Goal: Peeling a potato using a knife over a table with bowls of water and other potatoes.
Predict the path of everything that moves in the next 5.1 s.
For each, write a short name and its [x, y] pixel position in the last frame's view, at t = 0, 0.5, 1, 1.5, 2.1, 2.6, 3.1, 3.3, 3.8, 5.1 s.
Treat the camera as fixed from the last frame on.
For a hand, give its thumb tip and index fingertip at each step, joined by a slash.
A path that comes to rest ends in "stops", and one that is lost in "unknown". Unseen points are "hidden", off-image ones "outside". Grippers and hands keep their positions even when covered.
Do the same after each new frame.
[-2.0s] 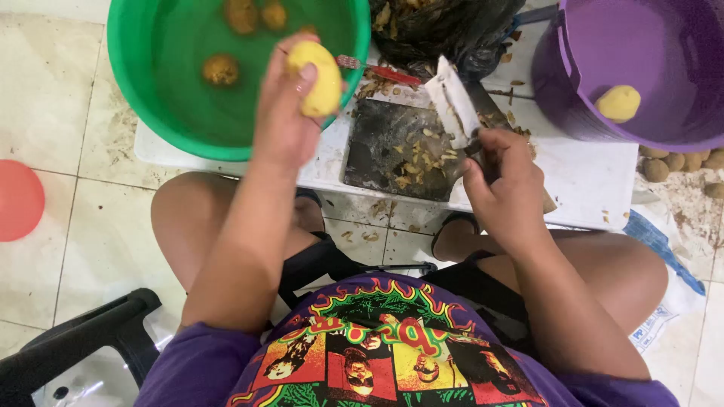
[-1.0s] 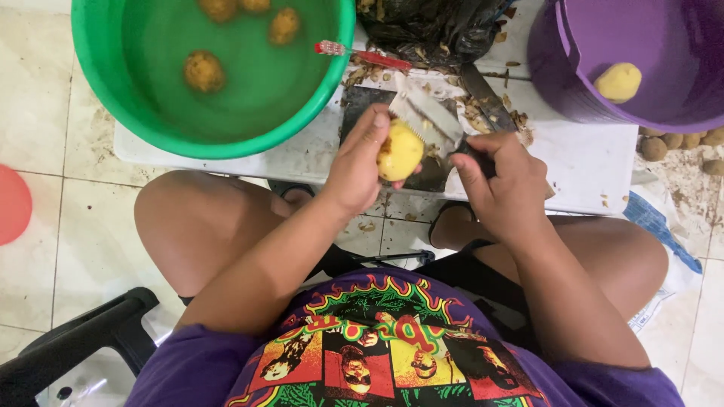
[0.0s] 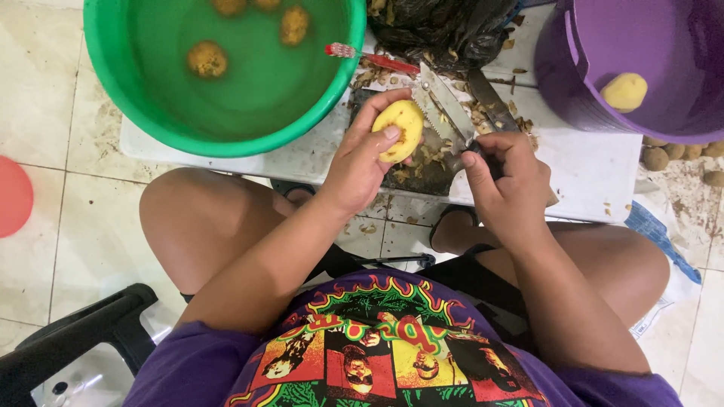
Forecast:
peeled yellow potato: [398, 130] [397, 138] [405, 136] [411, 144] [397, 147] [391, 138] [401, 136] [411, 135] stops
metal peeler with black handle: [458, 127] [440, 145] [470, 120] [450, 143] [480, 116] [466, 124] [438, 154] [433, 166] [433, 161] [443, 151]
left hand: [397, 134]/[408, 94] [397, 148]/[402, 104] [399, 157]/[401, 113] [396, 168]/[408, 132] [384, 140]/[410, 116] [393, 136]/[406, 109] [384, 150]/[405, 93] [417, 192]/[416, 103] [426, 186]/[414, 108] [428, 168]/[414, 95]
right hand: [471, 152]/[487, 143] [447, 167]/[469, 152] [476, 146]/[495, 135] [458, 168]/[474, 155] [487, 146]/[498, 137] [477, 150]/[492, 140] [445, 179]/[464, 159] [444, 186]/[459, 169] [444, 185]/[460, 170] [456, 176]/[478, 156]

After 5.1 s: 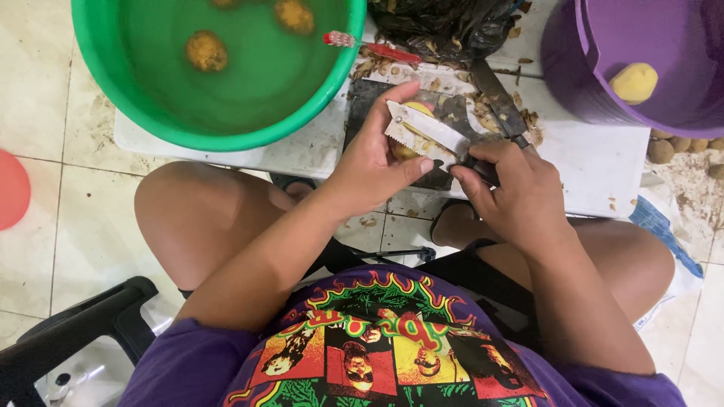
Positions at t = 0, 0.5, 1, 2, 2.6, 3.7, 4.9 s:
peeled yellow potato: [412, 129] [415, 126] [421, 134] [410, 138] [398, 134] [398, 137] [404, 135]
metal peeler with black handle: [446, 145] [496, 101] [478, 117] [443, 145] [479, 116] [451, 138] [450, 144]
left hand: [430, 163]/[416, 87] [422, 157]/[406, 92] [408, 150]/[421, 102] [434, 169]/[409, 108] [412, 143]/[397, 106] [433, 169]/[397, 111] [434, 174]/[422, 102]
right hand: [459, 171]/[481, 151] [501, 136]/[524, 125] [486, 145]/[506, 136] [451, 175]/[471, 158] [483, 150]/[510, 139] [458, 169]/[482, 152] [459, 177]/[482, 159]

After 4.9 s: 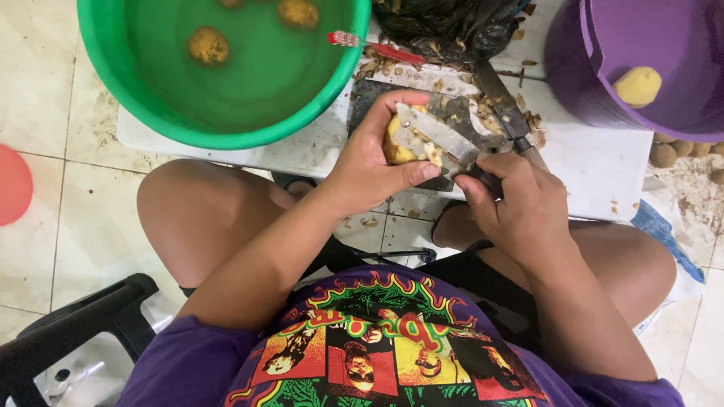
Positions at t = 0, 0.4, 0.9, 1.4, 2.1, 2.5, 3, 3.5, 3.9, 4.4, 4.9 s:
metal peeler with black handle: [452, 146] [451, 147] [453, 146] [445, 150] [474, 124] [436, 155] [493, 104] [444, 138] [457, 137] [430, 154] [430, 148]
left hand: [436, 175]/[425, 103] [444, 173]/[423, 84] [444, 171]/[422, 93] [449, 177]/[429, 102] [422, 156]/[432, 106] [418, 171]/[430, 104] [429, 165]/[416, 113] [416, 161]/[403, 123] [414, 161]/[392, 118] [371, 109]/[403, 99] [368, 113]/[396, 98]
right hand: [461, 178]/[484, 161] [461, 178]/[484, 159] [462, 177]/[485, 159] [456, 178]/[480, 159] [482, 155]/[503, 144] [446, 184]/[467, 168] [497, 144]/[522, 134] [453, 170]/[473, 156] [465, 164]/[485, 148] [441, 181]/[462, 164] [445, 181]/[464, 163]

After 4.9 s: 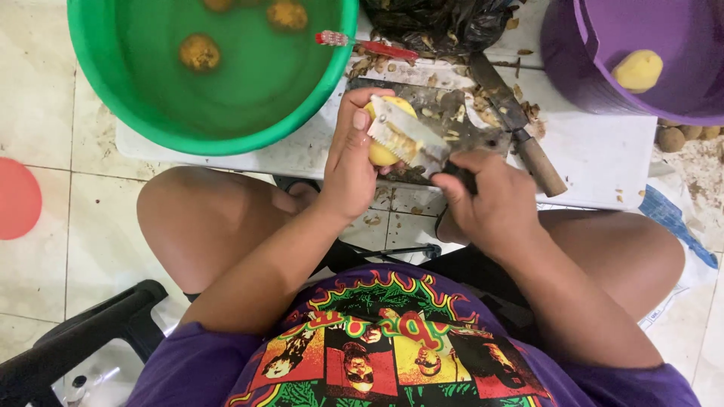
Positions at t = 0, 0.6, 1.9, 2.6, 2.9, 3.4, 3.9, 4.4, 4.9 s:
peeled yellow potato: [389, 130] [403, 145] [395, 141] [415, 147] [417, 148] [405, 147] [403, 151] stops
metal peeler with black handle: [423, 145] [421, 142] [428, 150] [453, 127] [461, 116] [454, 119] [457, 116] [441, 133] [428, 141]
left hand: [357, 113]/[386, 97] [377, 136]/[398, 113] [368, 115]/[401, 108] [416, 174]/[414, 123] [419, 164]/[416, 118] [408, 152]/[397, 125] [414, 149]/[396, 138] [409, 147]/[394, 128] [409, 157]/[387, 131]
right hand: [440, 178]/[459, 159] [426, 177]/[451, 156] [429, 176]/[448, 159] [461, 153]/[471, 143] [469, 152]/[495, 137] [467, 149]/[489, 138] [466, 150]/[486, 139] [451, 167]/[475, 151] [439, 179]/[464, 161]

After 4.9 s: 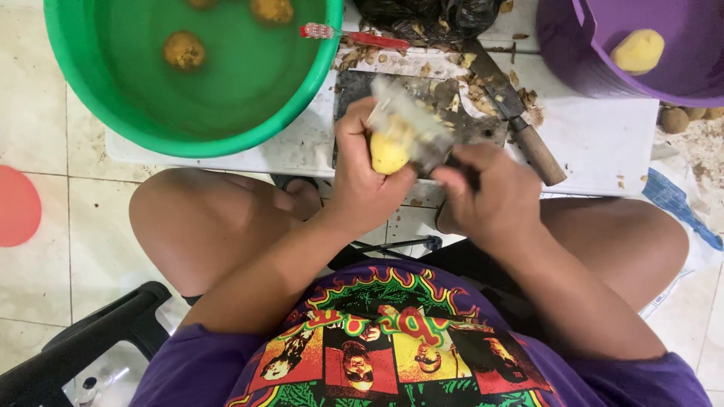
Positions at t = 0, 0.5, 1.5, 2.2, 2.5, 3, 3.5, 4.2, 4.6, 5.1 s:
peeled yellow potato: [390, 146] [389, 140] [271, 67] [231, 28] [227, 26] [197, 11] [251, 72] [317, 88] [342, 85] [346, 83]
metal peeler with black handle: [423, 133] [453, 102] [474, 85] [472, 95] [452, 95] [461, 95] [460, 82] stops
large knife with wooden handle: [514, 114] [514, 114] [514, 114] [514, 114] [514, 114] [514, 114] [514, 114] [505, 102] [508, 92] [400, 109]
left hand: [402, 151]/[377, 126] [404, 143]/[373, 120] [282, 90]/[256, 29] [247, 49]/[217, 3] [245, 48]/outside [215, 41]/outside [215, 64]/[257, 29] [301, 71]/[318, 63] [329, 76]/[339, 37] [376, 116]/[347, 37]
right hand: [435, 172]/[460, 152] [463, 144]/[486, 126] [485, 124]/[510, 111] [499, 131]/[497, 102] [479, 123]/[477, 96] [486, 128]/[489, 100] [483, 113]/[488, 93] [522, 133]/[537, 105] [537, 131]/[558, 97] [481, 154]/[498, 131]

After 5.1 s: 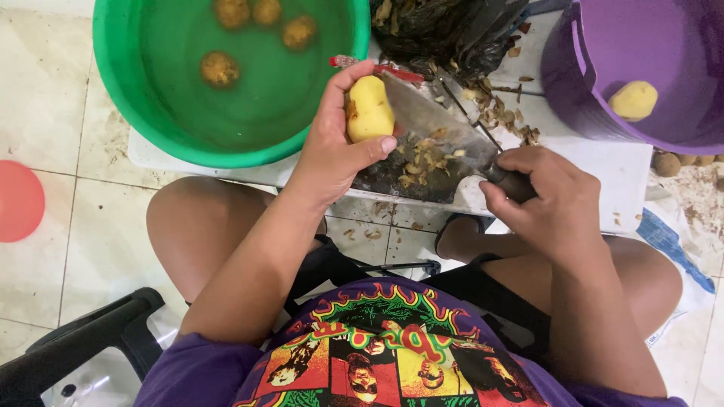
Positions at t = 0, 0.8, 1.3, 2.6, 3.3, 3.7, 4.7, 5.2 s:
peeled yellow potato: [369, 110] [360, 109] [359, 110] [351, 109] [356, 119] [353, 123] [360, 128] [350, 122]
large knife with wooden handle: [462, 142] [429, 163] [431, 161] [424, 164] [430, 169] [425, 167] [412, 173] [446, 136]
left hand: [395, 141]/[373, 69] [388, 155]/[360, 61] [388, 155]/[363, 67] [386, 149]/[356, 66] [390, 156]/[372, 80] [388, 151]/[373, 94] [387, 164]/[386, 96] [385, 141]/[373, 100]
right hand: [487, 183]/[505, 162] [483, 192]/[496, 173] [486, 192]/[500, 174] [485, 188]/[500, 173] [489, 197]/[502, 177] [485, 191]/[502, 176] [485, 186]/[500, 174] [506, 165]/[525, 150]

